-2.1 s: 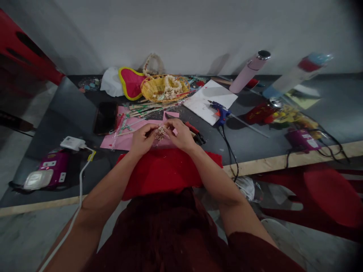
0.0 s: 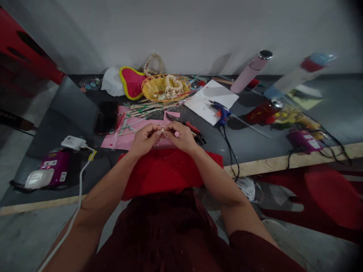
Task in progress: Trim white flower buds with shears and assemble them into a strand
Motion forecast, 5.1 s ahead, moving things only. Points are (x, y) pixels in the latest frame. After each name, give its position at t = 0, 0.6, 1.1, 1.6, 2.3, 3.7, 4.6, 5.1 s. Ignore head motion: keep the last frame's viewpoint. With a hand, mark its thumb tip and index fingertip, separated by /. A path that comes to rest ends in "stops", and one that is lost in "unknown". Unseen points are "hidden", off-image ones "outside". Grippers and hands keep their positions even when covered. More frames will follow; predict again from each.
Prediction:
red-and-black-handled shears: (188, 125) (188, 125) (188, 125) (188, 125) (188, 125) (193, 109) (167, 126) (167, 126)
thin strand with white flower buds: (162, 130) (163, 131) (163, 130) (163, 131) (163, 131) (154, 123) (150, 123) (149, 124)
left hand: (162, 132)/(162, 132) (162, 133)/(161, 131) (161, 133)/(160, 133) (161, 134)/(161, 134) (161, 134)/(161, 134) (155, 125)/(155, 127) (153, 123)/(153, 126) (151, 123)/(152, 127)
right hand: (165, 132)/(164, 132) (164, 131)/(164, 132) (164, 132)/(164, 132) (164, 133)/(164, 133) (164, 133)/(164, 134) (186, 118)/(188, 118) (173, 137)/(167, 128) (172, 136)/(169, 120)

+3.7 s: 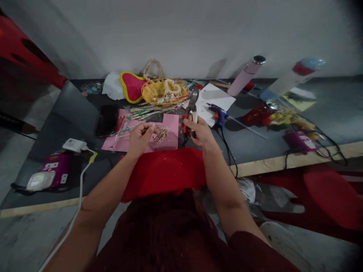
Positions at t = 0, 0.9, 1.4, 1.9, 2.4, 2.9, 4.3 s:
red-and-black-handled shears: (191, 112) (166, 128) stops
right hand: (184, 120)/(186, 121) (172, 139)/(166, 130) (171, 138)/(168, 123) (170, 138)/(165, 123) (171, 137)/(166, 121) (171, 137)/(166, 124) (171, 137)/(166, 120)

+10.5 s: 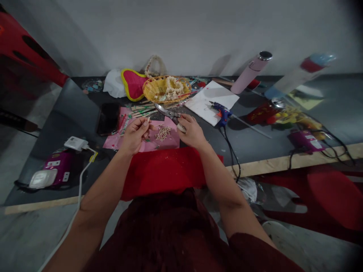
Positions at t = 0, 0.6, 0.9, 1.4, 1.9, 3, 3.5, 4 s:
red-and-black-handled shears: (176, 117) (167, 125) stops
left hand: (151, 122)/(150, 123) (153, 125)/(151, 125) (153, 126)/(151, 125) (152, 125)/(150, 127) (151, 126)/(152, 129) (154, 132)/(152, 131) (152, 128)/(150, 130) (153, 127)/(150, 130)
right hand: (179, 130)/(175, 122) (172, 137)/(168, 126) (170, 137)/(167, 126) (170, 135)/(171, 119) (171, 135)/(168, 121) (175, 136)/(168, 119) (172, 135)/(167, 122) (174, 135)/(169, 118)

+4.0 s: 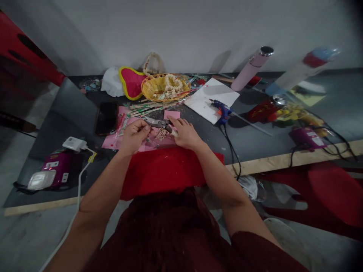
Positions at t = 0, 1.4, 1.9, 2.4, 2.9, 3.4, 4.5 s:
red-and-black-handled shears: (167, 125) (167, 131) (170, 130) (187, 120) stops
thin strand with white flower buds: (148, 125) (145, 133) (146, 133) (157, 128) (160, 134) (160, 134) (151, 125)
left hand: (152, 126)/(149, 130) (150, 137)/(151, 138) (143, 137)/(144, 137) (157, 131)/(156, 132) (158, 138)/(162, 136) (159, 136)/(162, 136) (152, 128)/(154, 124)
right hand: (174, 134)/(168, 117) (173, 136)/(164, 120) (177, 133)/(169, 115) (185, 124)/(190, 115) (164, 132)/(165, 143) (164, 131)/(164, 141) (172, 126)/(171, 129)

